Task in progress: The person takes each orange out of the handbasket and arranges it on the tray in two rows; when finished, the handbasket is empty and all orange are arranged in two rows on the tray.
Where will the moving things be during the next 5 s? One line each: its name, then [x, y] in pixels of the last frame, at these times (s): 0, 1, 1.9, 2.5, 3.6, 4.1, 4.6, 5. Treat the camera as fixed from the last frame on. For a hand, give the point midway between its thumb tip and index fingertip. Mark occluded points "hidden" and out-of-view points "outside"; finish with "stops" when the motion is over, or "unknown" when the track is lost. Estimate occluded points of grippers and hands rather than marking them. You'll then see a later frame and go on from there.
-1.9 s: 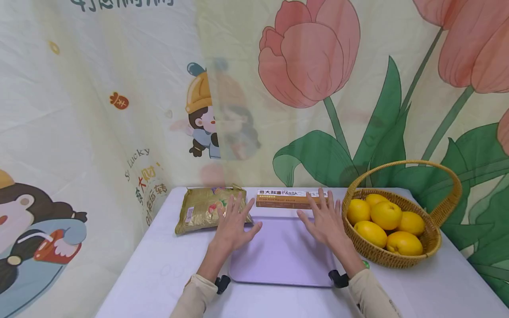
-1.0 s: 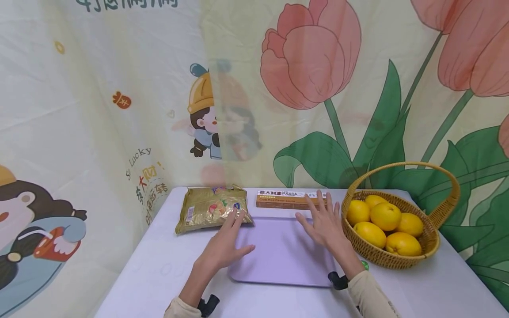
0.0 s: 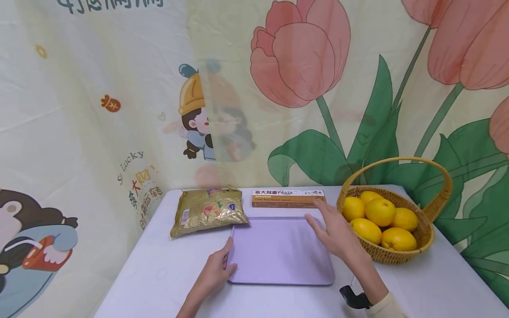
yellow orange: [380, 211] [380, 211] [359, 212] [271, 221] [256, 219] stops
right hand: [310, 208] [382, 203] [358, 205] [267, 217] [250, 214] [251, 218] [262, 205] [301, 199]

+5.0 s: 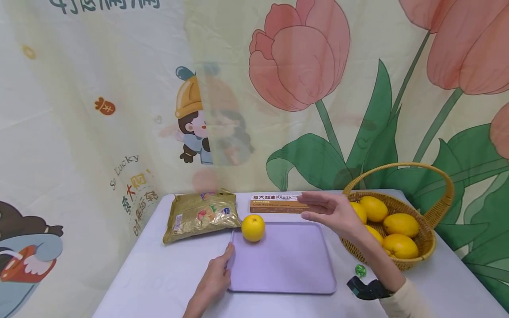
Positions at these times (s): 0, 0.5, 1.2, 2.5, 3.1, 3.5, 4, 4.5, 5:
yellow orange: [374, 235] [374, 235] [366, 237] [368, 233] [368, 222] [338, 223] [303, 229] [289, 229] [283, 227]
right hand: [301, 205] [359, 213] [364, 231] [370, 228] [369, 213] [335, 214] [298, 223] [283, 225] [276, 225]

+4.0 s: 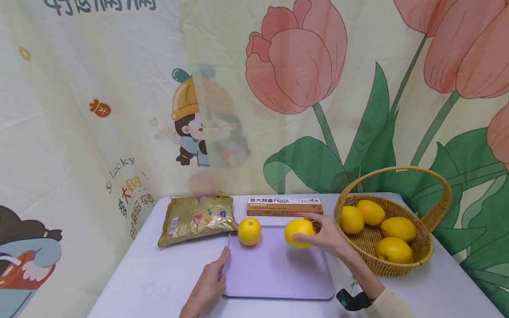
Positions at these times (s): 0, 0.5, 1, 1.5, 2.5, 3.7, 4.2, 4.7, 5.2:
yellow orange: [300, 233] [286, 233] [279, 230] stops
right hand: [295, 226] [279, 228] [273, 229] [272, 227] [274, 228] [274, 232] [275, 231] [276, 228] [287, 229]

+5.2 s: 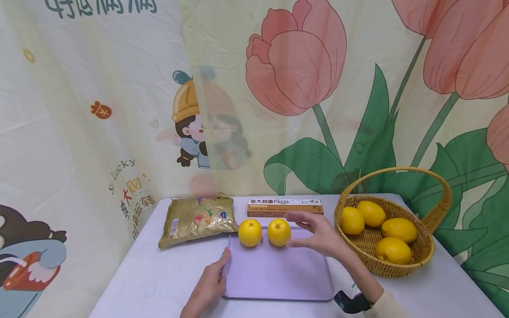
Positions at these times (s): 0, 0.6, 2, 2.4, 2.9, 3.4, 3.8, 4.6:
yellow orange: [393, 251] [393, 251] [394, 250] [391, 250] [391, 248] [387, 239] [367, 234] [313, 233]
right hand: [287, 230] [338, 227] [384, 246] [382, 244] [386, 244] [389, 232] [372, 227] [313, 226]

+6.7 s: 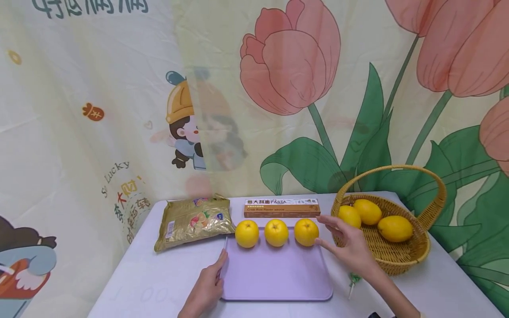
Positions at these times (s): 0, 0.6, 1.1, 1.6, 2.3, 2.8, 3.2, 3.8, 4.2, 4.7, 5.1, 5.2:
yellow orange: [348, 217] [348, 217] [348, 220] [349, 219] [352, 225] [357, 226] [328, 242] [270, 264] [250, 271] [245, 273] stops
right hand: [317, 230] [346, 216] [344, 218] [345, 220] [352, 227] [360, 224] [329, 240] [271, 262] [249, 268] [245, 271] [243, 275] [243, 275]

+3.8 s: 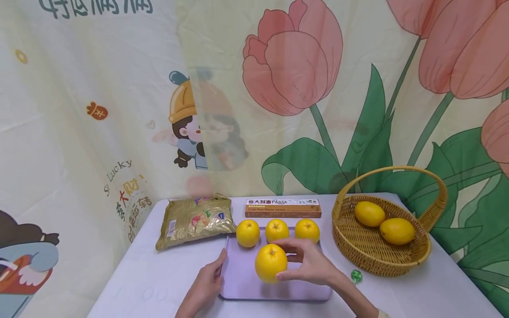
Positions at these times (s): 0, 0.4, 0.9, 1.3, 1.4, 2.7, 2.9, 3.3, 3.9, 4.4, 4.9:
yellow orange: [271, 263] [251, 270] [246, 272] [245, 275] stops
right hand: [272, 261] [250, 267] [245, 270] [244, 274] [243, 274] [264, 268] [286, 278] [339, 254] [363, 208] [370, 210] [368, 215]

